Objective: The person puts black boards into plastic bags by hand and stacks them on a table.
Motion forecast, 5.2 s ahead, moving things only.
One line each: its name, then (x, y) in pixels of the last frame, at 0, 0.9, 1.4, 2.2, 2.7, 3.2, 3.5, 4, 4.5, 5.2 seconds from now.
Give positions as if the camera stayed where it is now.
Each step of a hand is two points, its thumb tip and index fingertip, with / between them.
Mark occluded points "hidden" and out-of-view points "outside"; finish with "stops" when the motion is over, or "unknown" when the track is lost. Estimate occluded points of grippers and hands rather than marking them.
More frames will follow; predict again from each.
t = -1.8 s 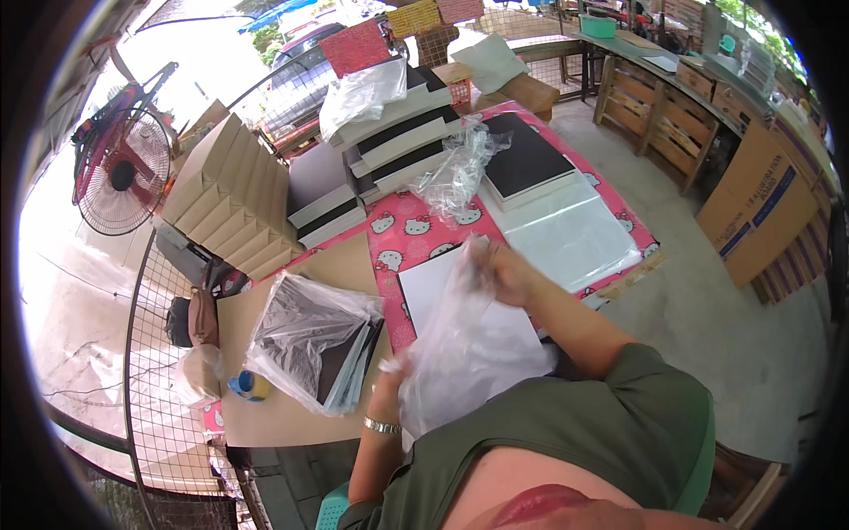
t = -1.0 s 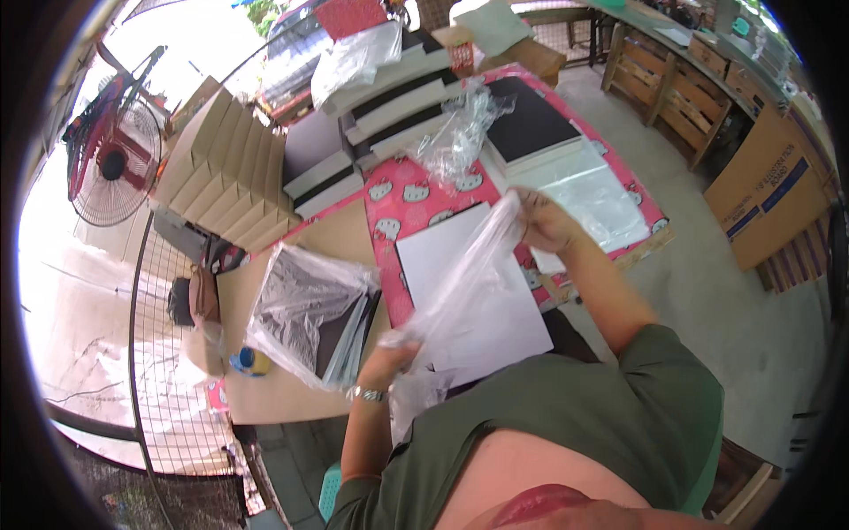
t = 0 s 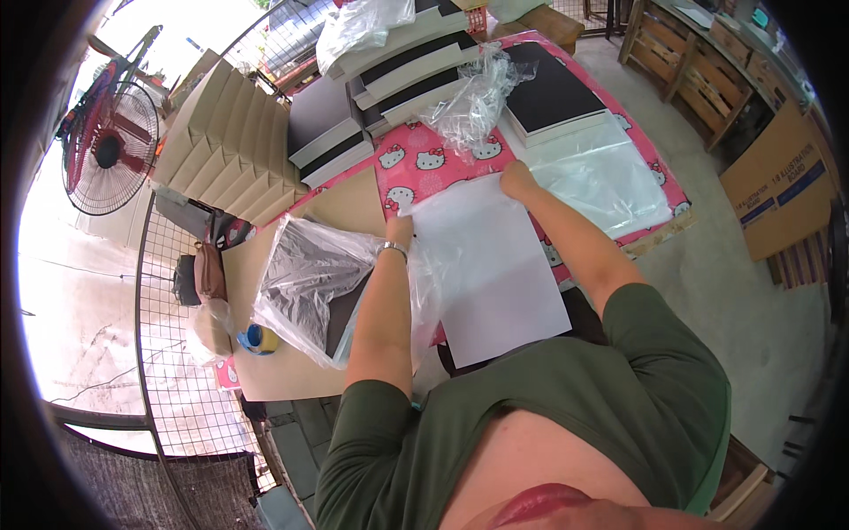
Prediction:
white-faced board: (486, 268) (432, 214) (430, 186) (298, 265) (307, 290) stops
clear plastic bag: (456, 196) (428, 190) (430, 182) (298, 264) (307, 290) stops
clear plastic bag: (427, 291) (393, 324) (445, 319) (396, 358) (400, 366) (449, 297) (469, 298) (472, 303) (458, 324) (492, 280)
left hand: (405, 215)/(406, 219) (355, 245)/(361, 237) (401, 278)/(392, 266) (319, 333)/(313, 332) (352, 333)/(339, 323) (393, 267)/(384, 243) (425, 269)/(407, 239) (421, 269)/(400, 244) (375, 276)/(397, 270) (393, 285)/(408, 280)
right hand: (499, 175)/(504, 171) (523, 174)/(506, 163) (520, 210)/(518, 194) (364, 240)/(359, 228) (358, 306)/(340, 281) (422, 228)/(417, 223) (440, 225)/(440, 226) (437, 222)/(448, 225) (464, 303)/(464, 302) (510, 208)/(507, 220)

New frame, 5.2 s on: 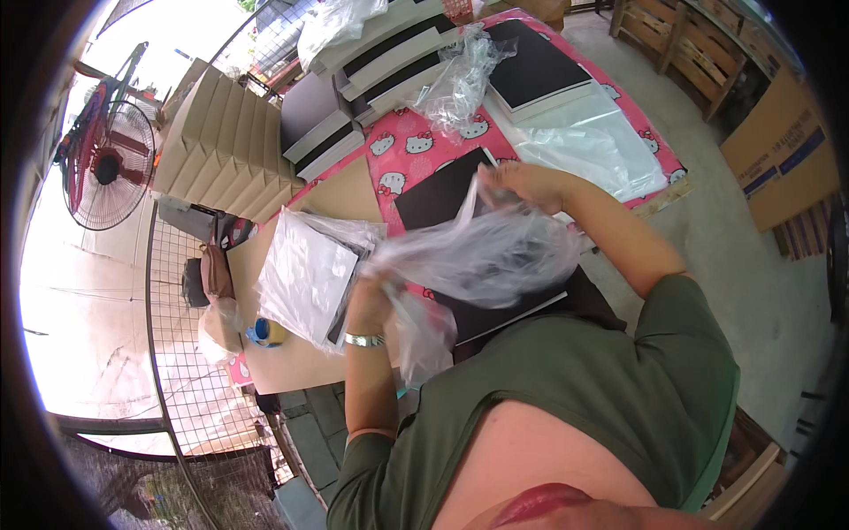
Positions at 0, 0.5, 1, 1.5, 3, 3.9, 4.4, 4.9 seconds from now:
black board: (478, 245) (478, 245) (484, 248) (442, 213) (485, 254) (304, 249) (309, 283) (309, 280)
clear plastic bag: (480, 254) (445, 218) (434, 176) (393, 128) (483, 250) (304, 249) (309, 283) (309, 280)
clear plastic bag: (419, 338) (438, 311) (421, 274) (368, 249) (462, 300) (388, 310) (374, 350) (408, 292)
left hand: (384, 265)/(399, 260) (353, 246)/(377, 227) (384, 200)/(386, 200) (328, 161)/(333, 177) (428, 284)/(416, 270) (329, 313)/(326, 312) (321, 330)/(310, 341) (376, 260)/(361, 219)
right hand: (492, 180)/(491, 194) (502, 180)/(498, 185) (475, 142)/(471, 136) (454, 83)/(454, 89) (522, 217)/(522, 209) (370, 222)/(377, 220) (378, 258)/(373, 247) (410, 220)/(394, 205)

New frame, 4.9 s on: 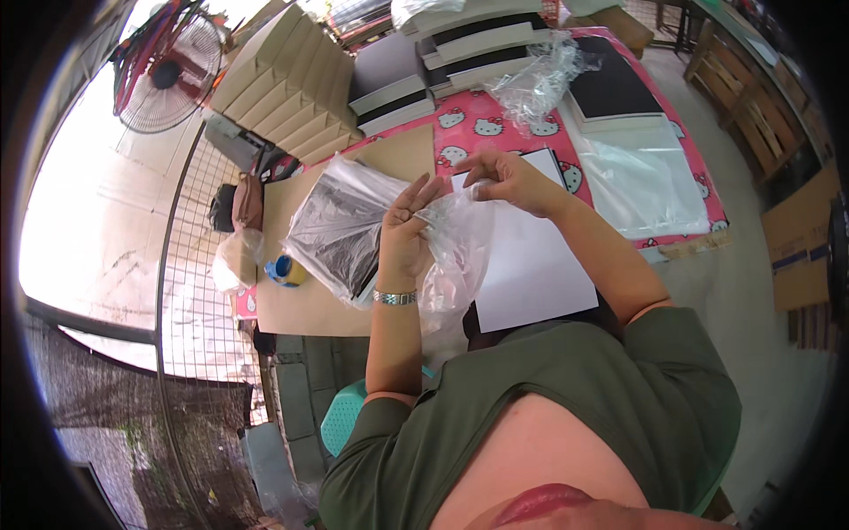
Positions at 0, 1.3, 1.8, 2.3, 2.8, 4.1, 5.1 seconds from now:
white-faced board: (528, 249) (528, 249) (528, 249) (526, 235) (521, 138) (435, 160) (353, 225)
clear plastic bag: (454, 258) (534, 217) (508, 181) (499, 158) (489, 121) (436, 161) (353, 225)
left hand: (431, 219)/(426, 177) (457, 237)/(467, 221) (428, 184)/(447, 180) (446, 169)/(440, 174) (365, 135)/(378, 135) (450, 251)/(441, 239) (368, 273)/(350, 267)
right hand: (475, 190)/(463, 171) (549, 149)/(542, 157) (556, 139)/(554, 139) (542, 147)/(550, 149) (572, 75)/(566, 74) (529, 204)/(532, 184) (598, 139)/(613, 126)

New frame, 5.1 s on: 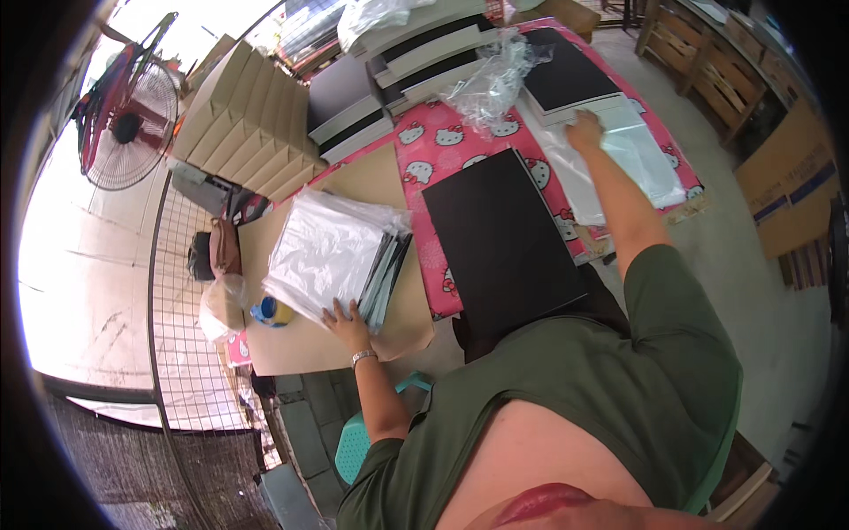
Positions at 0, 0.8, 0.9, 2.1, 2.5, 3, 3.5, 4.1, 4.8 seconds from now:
clear plastic bag: (613, 162) (613, 163) (613, 164) (605, 172) (525, 237) (516, 243) (517, 261) (472, 246) (465, 182)
left hand: (352, 305)/(333, 302) (472, 260)/(469, 251) (477, 260)/(475, 251) (518, 253)/(515, 239) (477, 232)/(479, 227) (469, 222)/(463, 227) (409, 288)/(434, 276) (378, 249)/(396, 232) (418, 199)/(418, 206)
right hand: (557, 131)/(570, 116) (588, 211)/(596, 206) (585, 213)/(595, 207) (550, 215)/(551, 211) (498, 205)/(495, 198) (483, 188)/(488, 190) (527, 180)/(526, 197) (531, 210)/(525, 206) (511, 160)/(508, 152)

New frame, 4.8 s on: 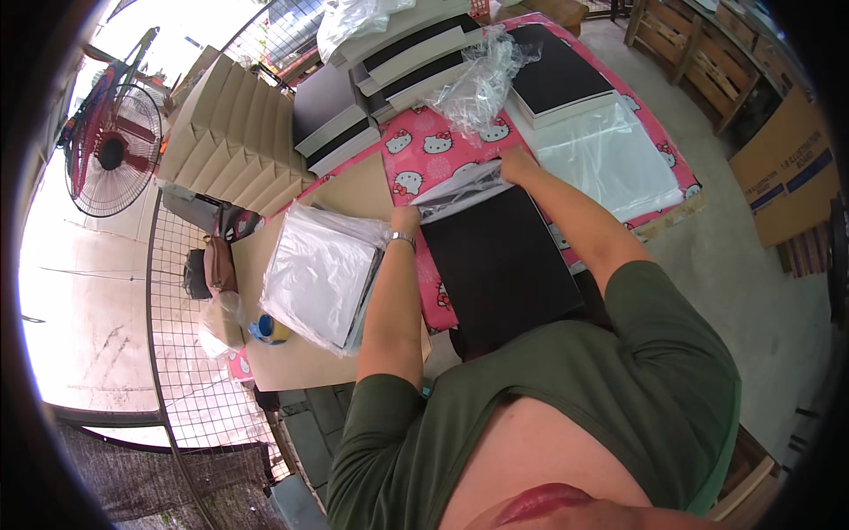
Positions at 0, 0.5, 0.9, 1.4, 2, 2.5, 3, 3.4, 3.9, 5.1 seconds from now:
black board: (497, 254) (448, 197) (439, 176) (477, 249) (397, 239) (326, 276) (325, 293) stops
clear plastic bag: (459, 189) (417, 118) (433, 160) (475, 245) (398, 237) (326, 275) (325, 293) stops
clear plastic bag: hidden hidden hidden hidden (604, 169) (602, 168) (524, 274) (522, 258) (505, 258) (490, 222)
left hand: (412, 207)/(413, 213) (329, 152)/(334, 159) (411, 238)/(412, 240) (457, 316)/(459, 327) (365, 321)/(370, 324) (334, 335)/(323, 342) (484, 260)/(485, 254) (471, 242)/(452, 236) (460, 246)/(441, 229) (428, 281)/(437, 266)
right hand: (505, 165)/(503, 157) (497, 51)/(488, 56) (554, 177)/(545, 175) (555, 269)/(558, 258) (568, 238)/(577, 232) (579, 205)/(579, 197) (486, 233)/(494, 233) (487, 212)/(494, 216) (483, 207)/(486, 212) (530, 166)/(523, 168)

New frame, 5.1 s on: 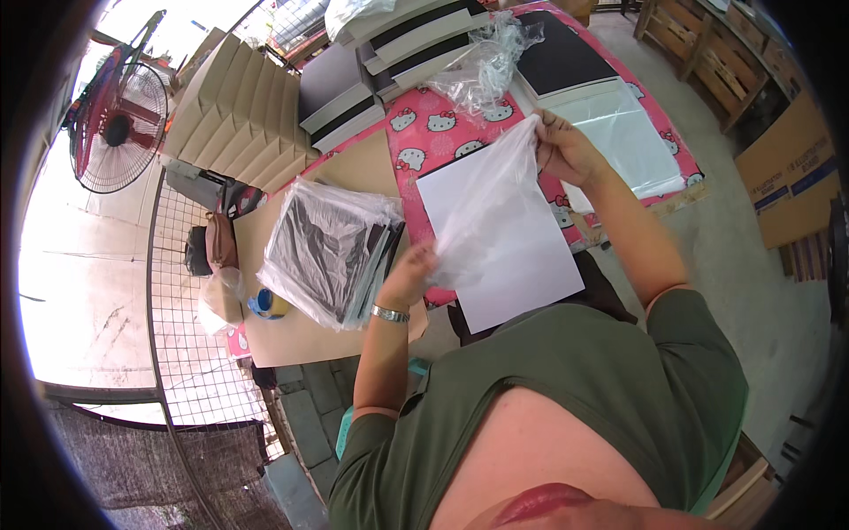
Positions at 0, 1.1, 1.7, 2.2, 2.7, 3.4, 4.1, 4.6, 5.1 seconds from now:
white-faced board: (501, 238) (481, 200) (438, 139) (456, 109) (460, 178) (380, 213) (319, 254) stops
clear plastic bag: (488, 192) (447, 116) (427, 110) (452, 97) (457, 174) (379, 213) (319, 254) stops
clear plastic bag: hidden hidden hidden hidden (603, 147) (603, 147) (606, 154) (543, 239) (521, 238)
left hand: (426, 253)/(435, 239) (373, 142)/(379, 150) (342, 153)/(348, 157) (409, 170)/(406, 174) (433, 246)/(434, 257) (352, 300)/(357, 298) (378, 275)/(350, 269) (492, 219)/(495, 207) (459, 192)/(462, 183)
right hand: (530, 139)/(522, 141) (492, 88)/(494, 90) (530, 75)/(514, 64) (542, 119)/(534, 114) (541, 203)/(546, 207) (546, 203)/(551, 183) (597, 185)/(594, 177) (514, 187)/(513, 184) (493, 171)/(493, 166)

